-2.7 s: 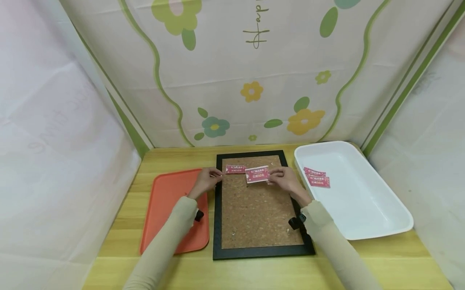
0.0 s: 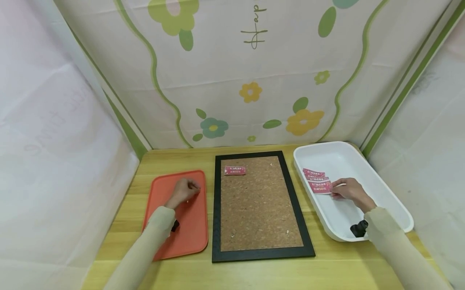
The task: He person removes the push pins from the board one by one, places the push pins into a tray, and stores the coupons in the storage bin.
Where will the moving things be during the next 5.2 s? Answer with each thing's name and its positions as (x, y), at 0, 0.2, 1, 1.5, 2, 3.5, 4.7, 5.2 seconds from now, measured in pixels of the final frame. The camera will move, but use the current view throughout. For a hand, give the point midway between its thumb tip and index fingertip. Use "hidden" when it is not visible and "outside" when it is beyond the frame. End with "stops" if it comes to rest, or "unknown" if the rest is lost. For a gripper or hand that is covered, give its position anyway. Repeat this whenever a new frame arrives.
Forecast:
left hand: (198, 190) (198, 191) (195, 186) (199, 179) (208, 173) (230, 168) (233, 166) (233, 166)
right hand: (335, 190) (335, 191) (343, 185) (327, 176) (300, 170) (251, 175) (246, 171) (245, 170)

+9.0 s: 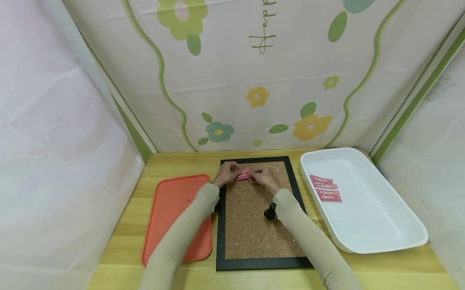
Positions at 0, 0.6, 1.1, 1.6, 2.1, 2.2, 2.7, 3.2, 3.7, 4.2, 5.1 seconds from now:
pink coupon: (243, 175) (242, 175) (244, 174) (249, 173) (256, 172) (257, 172) (266, 172) (297, 170) (318, 176) (327, 181) (333, 192)
small push pin: hidden (233, 169) (232, 170) (229, 172) (230, 176) (232, 176) (240, 179) (241, 181) (241, 180) (239, 180) (225, 180)
left hand: (241, 172) (234, 171) (231, 172) (229, 174) (230, 177) (231, 178) (239, 180) (241, 181) (241, 181) (238, 180) (224, 179)
right hand: (250, 174) (252, 175) (256, 174) (260, 172) (268, 172) (269, 172) (279, 172) (312, 171) (334, 177) (345, 183) (352, 194)

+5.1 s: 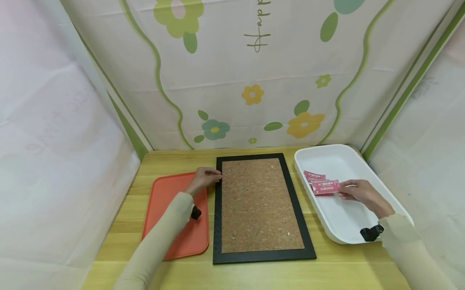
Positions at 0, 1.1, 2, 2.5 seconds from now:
pink coupon: (325, 187) (326, 196) stops
small push pin: (221, 176) (196, 187) (195, 189) hidden
left hand: (220, 176) (194, 186) stops
right hand: (343, 189) (340, 199) (341, 199) (343, 194)

